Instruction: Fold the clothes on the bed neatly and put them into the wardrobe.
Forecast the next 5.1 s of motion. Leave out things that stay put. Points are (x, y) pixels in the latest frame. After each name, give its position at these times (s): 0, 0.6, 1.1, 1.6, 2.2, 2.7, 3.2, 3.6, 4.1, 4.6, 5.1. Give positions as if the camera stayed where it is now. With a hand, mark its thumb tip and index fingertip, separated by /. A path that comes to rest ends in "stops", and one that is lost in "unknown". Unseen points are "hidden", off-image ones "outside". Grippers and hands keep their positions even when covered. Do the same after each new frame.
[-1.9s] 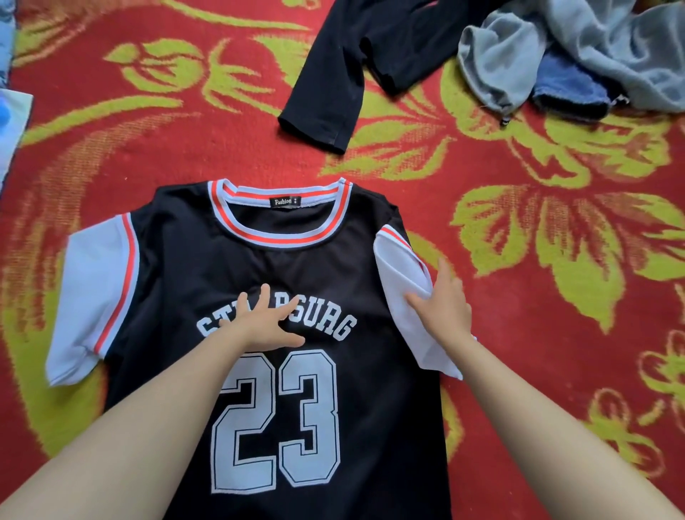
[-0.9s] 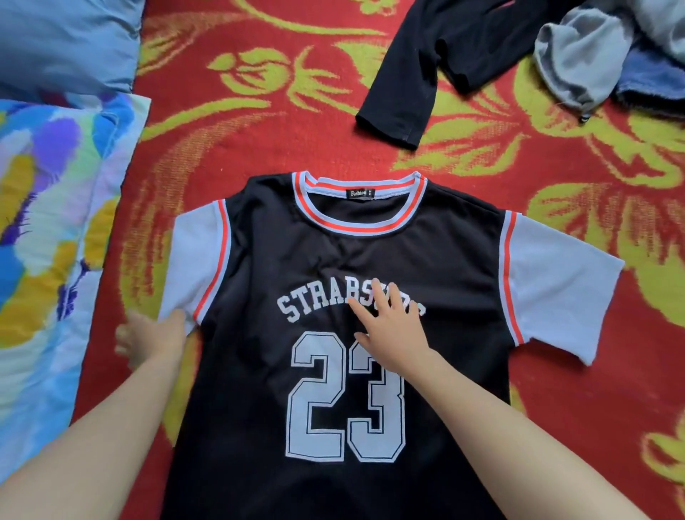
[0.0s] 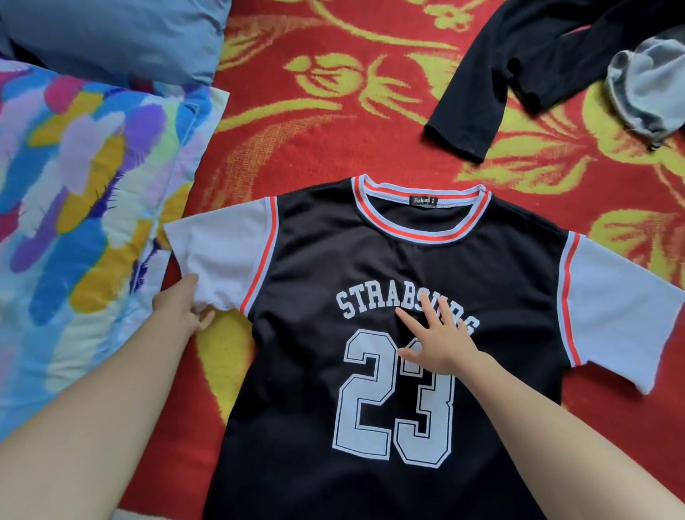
black number 23 jersey: (398, 359) (403, 368) (405, 369) (415, 369) (399, 369) (401, 351) (399, 325) (409, 330) (398, 414) stops
left hand: (203, 276)/(199, 280) (327, 363)/(342, 322) (327, 384)/(329, 337) (356, 362)/(357, 323) (354, 367)/(355, 324) (323, 289)/(324, 266) (320, 207)/(296, 183) (290, 200)/(296, 193) (255, 367)/(271, 358) (288, 402)/(307, 389) (296, 283)/(305, 271)
right hand: (396, 346)/(397, 304) (407, 320)/(407, 299) (612, 355)/(654, 388) (602, 304)/(598, 297) (522, 408)/(491, 343) (515, 291)/(511, 267) (510, 228)/(533, 222) (559, 237)/(569, 233) (575, 414)/(559, 404) (517, 461)/(498, 436) (527, 316)/(527, 308)

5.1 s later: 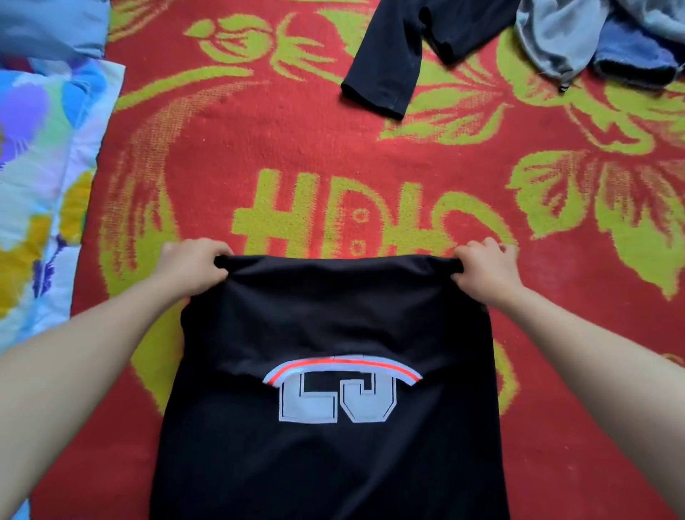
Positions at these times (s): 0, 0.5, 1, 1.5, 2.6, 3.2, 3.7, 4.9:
black number 23 jersey: (337, 381) (338, 387) (336, 405) (342, 393) (336, 398) (336, 416) (235, 420) outside
left hand: (222, 263)/(232, 250) (193, 265)/(195, 258) (218, 366)/(205, 359) (188, 295)/(193, 285) (196, 401)/(172, 363) (268, 449)/(264, 395) (130, 428)/(112, 410) outside
right hand: (457, 265)/(457, 257) (510, 276)/(511, 261) (478, 378)/(476, 361) (510, 298)/(508, 295) (487, 414)/(508, 391) (468, 398)/(474, 390) (203, 463)/(209, 423) outside

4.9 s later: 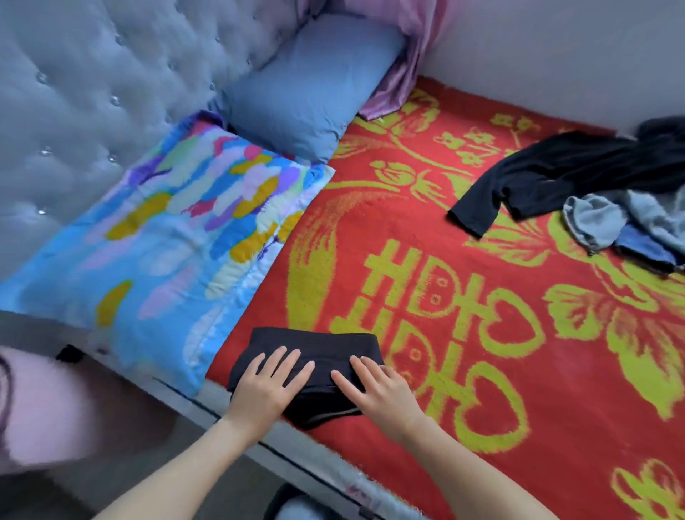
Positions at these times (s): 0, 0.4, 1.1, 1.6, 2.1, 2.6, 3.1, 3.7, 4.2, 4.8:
black number 23 jersey: (310, 370) outside hidden hidden outside outside outside outside outside hidden
left hand: (279, 380)/(308, 361) outside unknown
right hand: (357, 380)/(337, 368) outside unknown

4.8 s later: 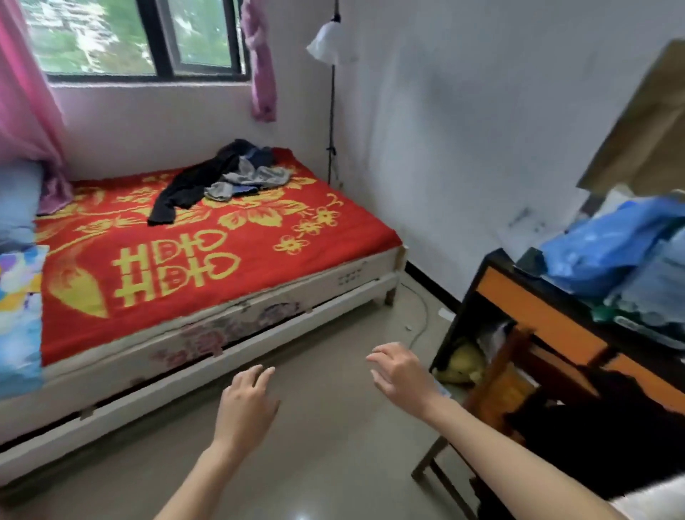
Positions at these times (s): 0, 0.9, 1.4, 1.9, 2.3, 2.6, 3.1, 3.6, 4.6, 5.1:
beige tank top with dark trim: (653, 502) outside outside outside outside outside (520, 237) (292, 229) (155, 194) (184, 150)
left hand: (272, 403)/(266, 397) (647, 458)/(670, 412) (659, 447)/(664, 414) (641, 445)/(659, 412) (650, 441)/(657, 409) outside/(644, 279) (414, 227)/(406, 205) (203, 183)/(202, 205) (145, 128)/(147, 130) (168, 145)/(163, 161)
right hand: (372, 374)/(370, 373) (675, 494)/outside outside outside outside outside (515, 133)/(506, 151) (303, 175)/(323, 197) (155, 162)/(145, 154) (155, 116)/(161, 114)

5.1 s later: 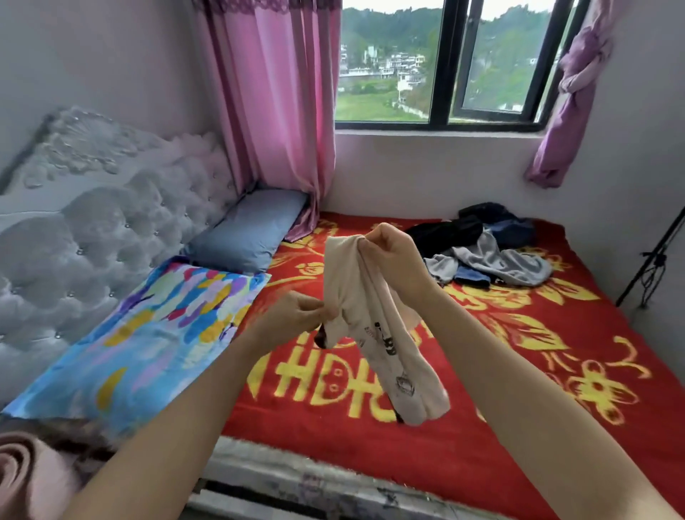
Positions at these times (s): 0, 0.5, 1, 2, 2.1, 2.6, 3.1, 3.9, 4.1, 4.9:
beige tank top with dark trim: (375, 327) (372, 330) (332, 282) (323, 288) (333, 279) (319, 272) (301, 269) (301, 272) (303, 270) (311, 261)
left hand: (352, 309)/(332, 332) (363, 238)/(364, 253) (336, 207)/(343, 206) (299, 222)/(282, 212) (323, 261)/(316, 221) (322, 219)/(314, 231) (302, 204)/(303, 215) (298, 203)/(299, 203) (296, 193)/(295, 191) (234, 219)/(244, 203)
right hand: (359, 242)/(366, 248) (422, 256)/(419, 261) (349, 263)/(354, 266) (328, 228)/(327, 236) (325, 222)/(324, 230) (352, 233)/(352, 233) (324, 236)/(330, 243) (312, 255)/(326, 255) (327, 261)/(330, 260) (360, 166)/(356, 169)

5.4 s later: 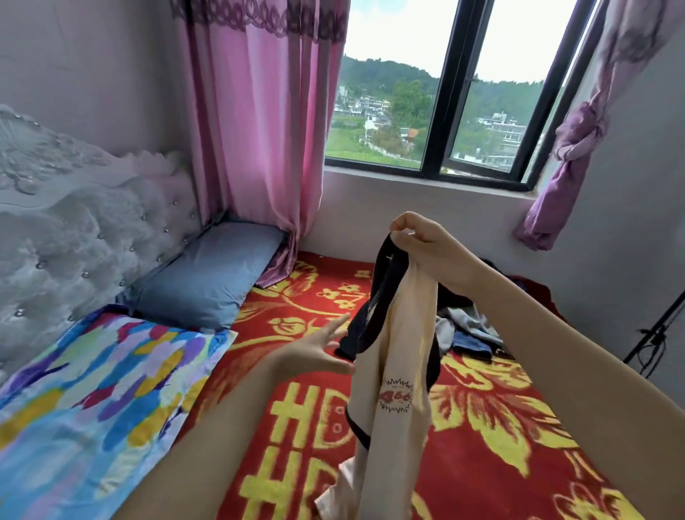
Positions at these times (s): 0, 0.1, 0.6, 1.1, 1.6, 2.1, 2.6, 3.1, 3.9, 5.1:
beige tank top with dark trim: (391, 386) (395, 383) (423, 389) (392, 405) (371, 426) outside outside outside (357, 392) (349, 455)
left hand: (362, 375)/(352, 314) (378, 375)/(369, 320) (369, 362)/(360, 357) (336, 334)/(328, 341) (322, 381)/(332, 358) outside/(270, 507) outside outside (328, 299)/(315, 287) outside
right hand: (388, 233)/(387, 239) (408, 234)/(407, 240) (481, 247)/(484, 252) (464, 320)/(457, 301) (476, 362)/(478, 381) (544, 514)/outside outside (646, 516)/outside (423, 309)/(445, 311) outside

